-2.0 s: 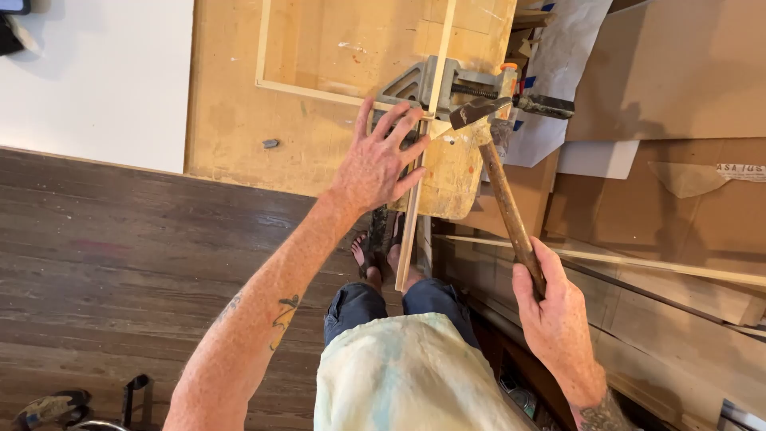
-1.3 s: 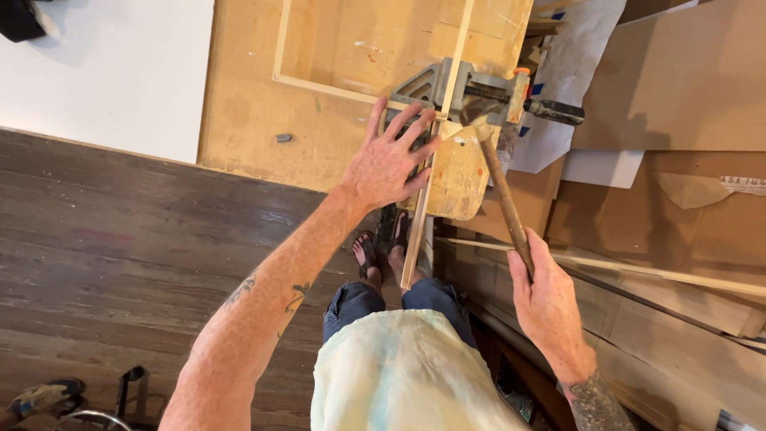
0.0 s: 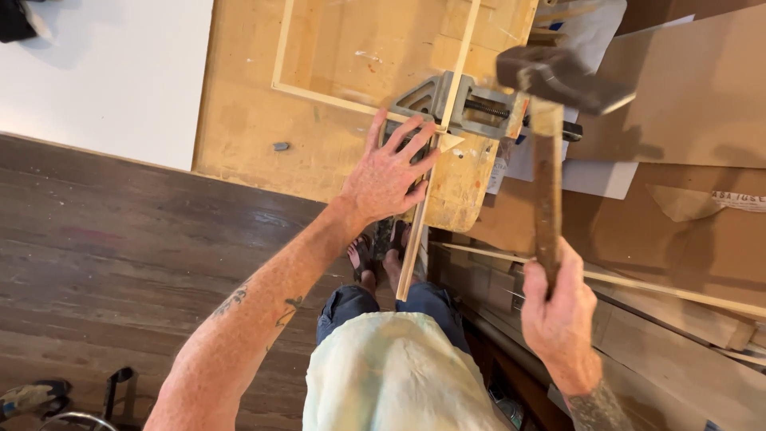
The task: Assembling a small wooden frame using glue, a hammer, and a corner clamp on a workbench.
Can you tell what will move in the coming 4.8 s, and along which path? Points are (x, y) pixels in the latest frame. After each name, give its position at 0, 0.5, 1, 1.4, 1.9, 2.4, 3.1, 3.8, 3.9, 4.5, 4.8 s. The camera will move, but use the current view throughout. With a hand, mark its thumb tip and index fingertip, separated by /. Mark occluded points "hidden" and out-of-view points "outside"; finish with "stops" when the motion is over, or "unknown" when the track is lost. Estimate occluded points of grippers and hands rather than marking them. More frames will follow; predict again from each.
wooden-handled hammer: (547, 168) (504, 182) (510, 178) (525, 173) (551, 179) (618, 145) outside outside stops
black clamp screw handle: (567, 131) (567, 131) (567, 131) (567, 131) (567, 131) (567, 131) (567, 131) (544, 129) (543, 131) (543, 132) (562, 135)
left hand: (426, 181)/(435, 154) (427, 180)/(436, 152) (428, 182)/(435, 152) (427, 178)/(436, 154) (427, 178)/(436, 152) (444, 179)/(447, 124) (435, 175)/(422, 163) (399, 220)/(396, 250) (400, 218)/(398, 250) (382, 214)/(410, 240) (401, 248)/(381, 243)
right hand: (537, 265)/(544, 240) (508, 258)/(512, 238) (521, 254)/(524, 230) (533, 256)/(534, 234) (533, 259)/(533, 236) (586, 236)/(586, 222) outside (527, 148)/(554, 154) (533, 149)/(552, 154) (541, 146)/(545, 134) (567, 114)/(547, 158)

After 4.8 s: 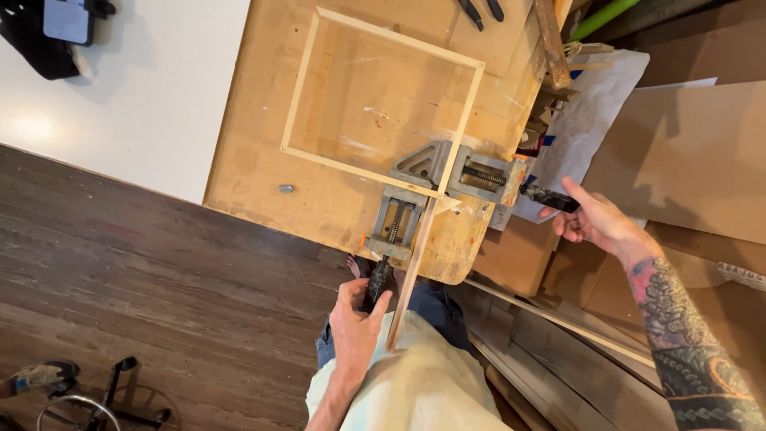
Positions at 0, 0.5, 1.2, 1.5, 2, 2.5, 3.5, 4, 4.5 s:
rectangular wooden frame: (381, 104) (381, 104) (381, 104) (381, 104) (378, 108) (374, 113) (377, 346) (424, 395) (418, 428)
left hand: (387, 294)/(369, 286) (365, 278)/(392, 292) (382, 294)/(373, 293) (364, 279)/(390, 303) (366, 192)/(384, 166) (350, 181)/(388, 163) (365, 299)/(388, 253) (394, 303)/(456, 266) (410, 320)/(482, 287)
right hand: (563, 179)/(541, 218) (556, 209)/(557, 188) (559, 185)/(547, 196) (554, 207)/(561, 189) (464, 115)/(482, 112) (469, 97)/(485, 65) (491, 273)/(481, 216) (480, 299)/(477, 244) (497, 307)/(485, 287)

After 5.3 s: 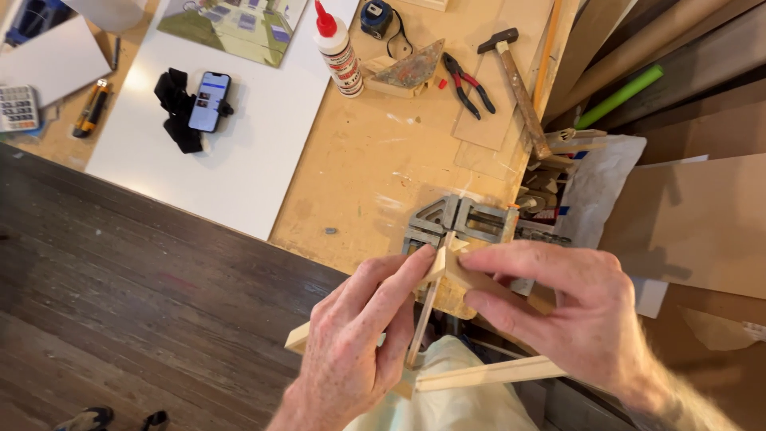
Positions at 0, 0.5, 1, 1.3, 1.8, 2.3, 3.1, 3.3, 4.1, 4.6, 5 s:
rectangular wooden frame: (431, 329) (442, 365) (417, 361) (417, 352) (415, 351) (414, 358) (420, 296) (439, 244) (485, 222) (480, 225) (478, 222)
left hand: (400, 288)/(427, 252) (409, 317)/(400, 297) (419, 316)/(408, 305) (423, 293)/(416, 280) (422, 280)/(413, 268) (430, 269)/(418, 262) (339, 247)/(305, 203) (287, 253)/(290, 226) (431, 364)/(430, 363) (426, 357)/(420, 361) (419, 359)/(413, 359)
right hand: (469, 298)/(467, 260) (435, 346)/(431, 298) (440, 335)/(437, 301) (439, 313)/(434, 272) (441, 296)/(434, 260) (449, 276)/(429, 249) (478, 202)/(466, 181) (501, 146)/(490, 132) (548, 135)/(547, 116) (540, 141)/(540, 123) (531, 133)/(530, 116)

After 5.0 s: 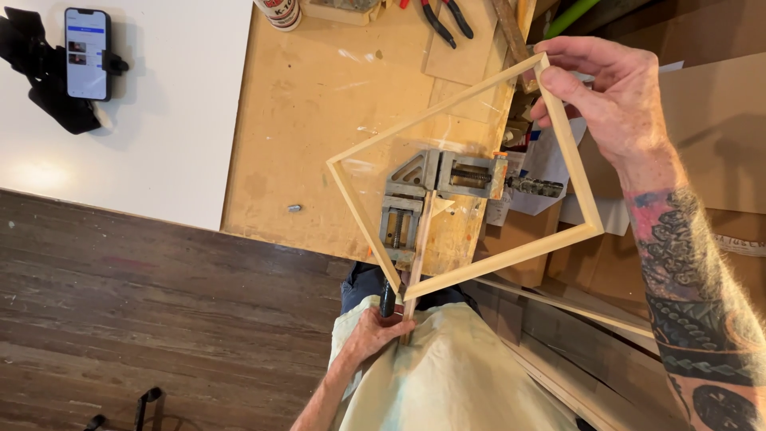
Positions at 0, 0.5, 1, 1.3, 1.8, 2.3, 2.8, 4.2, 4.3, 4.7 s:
rectangular wooden frame: (467, 182) (462, 168) (478, 131) (322, 74) (360, 117) (365, 123) stops
left hand: (413, 324)/(405, 321) (478, 297)/(461, 275) (432, 251)/(415, 229) (283, 230)/(275, 202) (340, 183)/(338, 178) (351, 180)/(347, 176) (348, 178)/(348, 176) (405, 203)/(417, 197) (412, 200)/(423, 198) (412, 190)/(423, 189)
right hand: (538, 73)/(534, 49) (536, 35)/(538, 17) outside (755, 2)/outside (436, 154)/(447, 123) (433, 149)/(443, 128) (435, 148)/(448, 121) (428, 147)/(442, 124) stops

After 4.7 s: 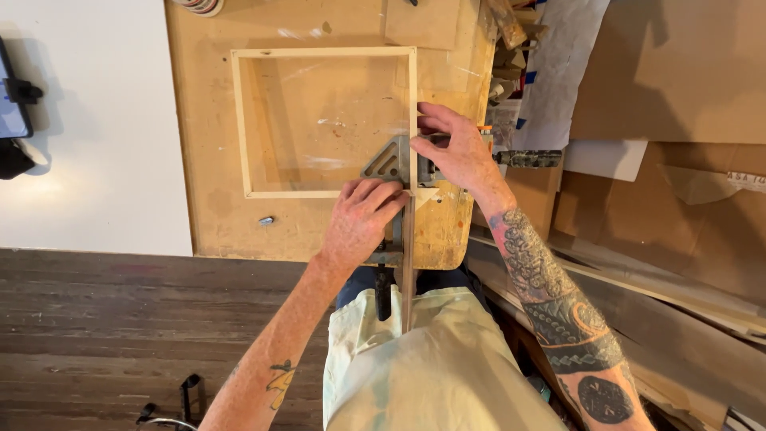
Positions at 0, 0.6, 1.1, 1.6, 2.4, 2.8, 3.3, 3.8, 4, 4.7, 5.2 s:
right hand: (408, 144)/(419, 107) (414, 173)/(414, 106) (409, 170)/(409, 102) (408, 169)/(407, 100) (408, 172)/(411, 101) (410, 169)/(410, 102) (411, 170)/(412, 104) (410, 169)/(414, 107) (407, 173)/(416, 167) (406, 184)/(406, 166) (409, 190)/(410, 165)

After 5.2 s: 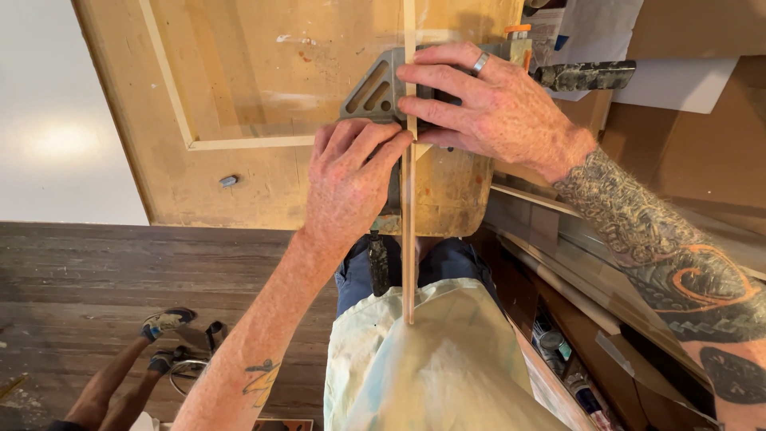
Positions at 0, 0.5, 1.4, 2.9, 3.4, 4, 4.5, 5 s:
rectangular wooden frame: (287, 46) (284, 42) (283, 40) (280, 34) (281, 33) (281, 28) (286, 26) (296, 29)
left hand: (383, 134)/(406, 135) (383, 134)/(401, 136) (385, 158)/(403, 140) (410, 196)/(406, 162) (396, 151)/(405, 133) (398, 141)/(409, 130) (400, 150)/(413, 126) (401, 151)/(414, 133)
right hand: (411, 137)/(410, 99) (410, 130)/(406, 99) (409, 132)/(406, 96) (411, 130)/(406, 95) (409, 133)/(406, 95) (415, 134)/(408, 91) (411, 127)/(395, 88) (413, 310)/(375, 345)

